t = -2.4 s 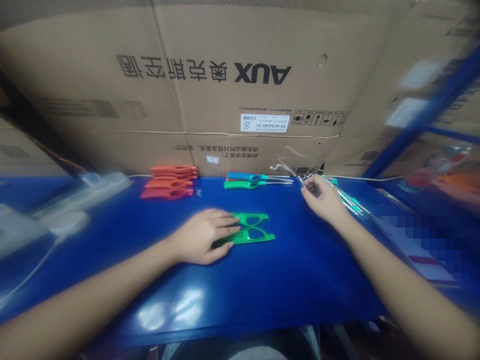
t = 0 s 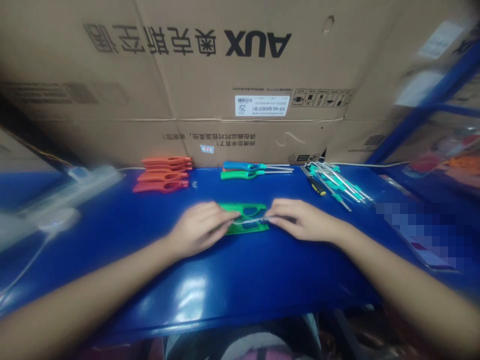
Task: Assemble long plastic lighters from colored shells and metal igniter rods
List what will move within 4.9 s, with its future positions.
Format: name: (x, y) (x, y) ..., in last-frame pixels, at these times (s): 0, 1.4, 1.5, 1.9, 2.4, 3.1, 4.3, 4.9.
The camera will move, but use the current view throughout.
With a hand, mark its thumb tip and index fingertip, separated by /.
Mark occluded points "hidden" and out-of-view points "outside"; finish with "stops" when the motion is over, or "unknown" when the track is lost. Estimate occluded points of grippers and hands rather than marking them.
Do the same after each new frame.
left hand: (228, 224)/(239, 215) (235, 226)/(240, 223) (235, 225)/(240, 222) (237, 224)/(241, 222) (237, 225)/(243, 221) (238, 225)/(242, 222) (238, 228)/(242, 224) (235, 238)/(242, 226)
right hand: (271, 221)/(263, 222) (273, 227)/(267, 230) (273, 227)/(267, 231) (258, 229)/(252, 223) (258, 231)/(258, 229) (259, 232)/(254, 230) (258, 234)/(255, 233) (264, 230)/(264, 228)

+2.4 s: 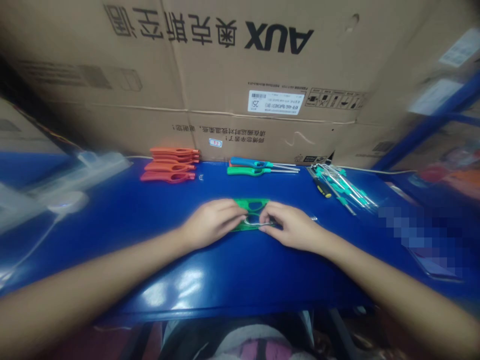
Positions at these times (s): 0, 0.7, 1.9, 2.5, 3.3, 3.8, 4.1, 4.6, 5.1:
left hand: (243, 219)/(249, 216) (243, 220)/(248, 217) (243, 223)/(248, 219) (240, 232)/(247, 221) (240, 226)/(247, 215) (243, 226)/(248, 215) (242, 226)/(249, 216) (241, 223)/(250, 215) (237, 223)/(250, 216)

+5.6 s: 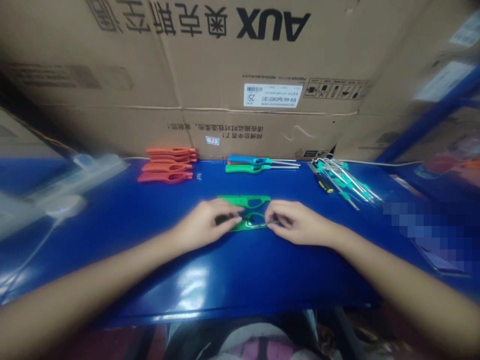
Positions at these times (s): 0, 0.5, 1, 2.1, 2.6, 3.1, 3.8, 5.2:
green lighter shell half: (243, 223) (242, 225) (241, 226) (248, 228) (251, 230) (249, 225) (248, 219) (247, 219)
metal igniter rod with wire: (283, 220) (282, 221) (281, 222) (293, 224) (296, 227) (289, 224) (292, 218) (291, 216)
left hand: (240, 221)/(248, 214) (240, 223)/(245, 223) (242, 219)/(244, 215) (243, 235)/(253, 224) (245, 237)/(259, 225) (243, 231)/(256, 225) stops
right hand: (272, 225)/(269, 226) (271, 226)/(269, 227) (271, 227)/(268, 228) (267, 222)/(265, 224) (262, 225)/(263, 227) (266, 227)/(266, 224) (267, 225)/(263, 224) (268, 221)/(266, 224)

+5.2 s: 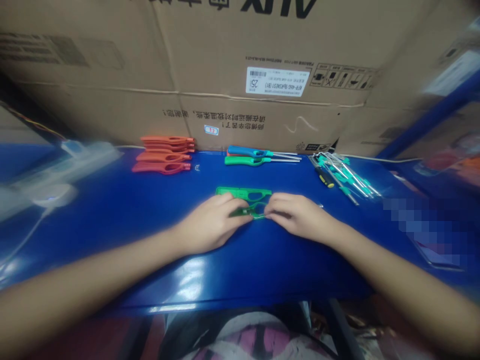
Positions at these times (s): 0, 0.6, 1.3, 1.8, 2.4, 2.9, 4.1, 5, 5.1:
small teal plastic trigger: hidden hidden hidden hidden hidden hidden (263, 201) (255, 214) (255, 215)
right hand: (268, 214)/(265, 218) (269, 213)/(267, 215) (272, 218)/(270, 218) (271, 219)/(268, 219) (344, 177)/(339, 175) unknown

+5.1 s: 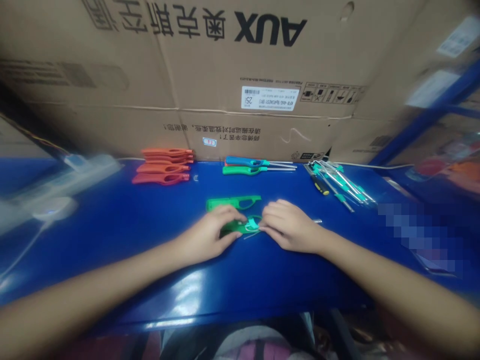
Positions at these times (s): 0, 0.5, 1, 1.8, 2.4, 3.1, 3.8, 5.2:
right hand: (262, 227)/(263, 230) (261, 229)/(262, 231) (262, 228)/(264, 234) (272, 208)/(270, 212) (276, 202)/(272, 205) (313, 177)/(304, 169) (321, 181)/(311, 175) (321, 181)/(321, 184)

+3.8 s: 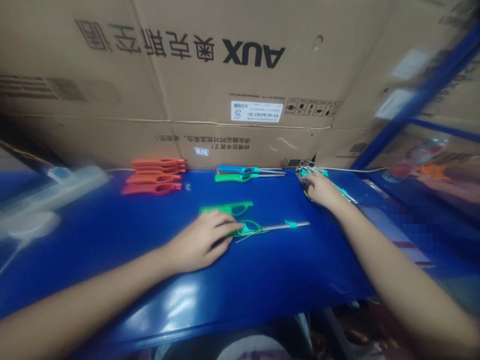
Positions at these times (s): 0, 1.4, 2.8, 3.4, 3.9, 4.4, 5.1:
small silver igniter component: hidden hidden (225, 223) (232, 228) (232, 233) (231, 234) (235, 232)
left hand: (229, 238)/(247, 228) (228, 239)/(242, 223) (226, 230)/(225, 228) (229, 232)/(239, 228) (231, 237)/(240, 232) stops
right hand: (309, 186)/(299, 180) (309, 186)/(309, 188) (251, 235)/(251, 237) (247, 232)/(246, 235) stops

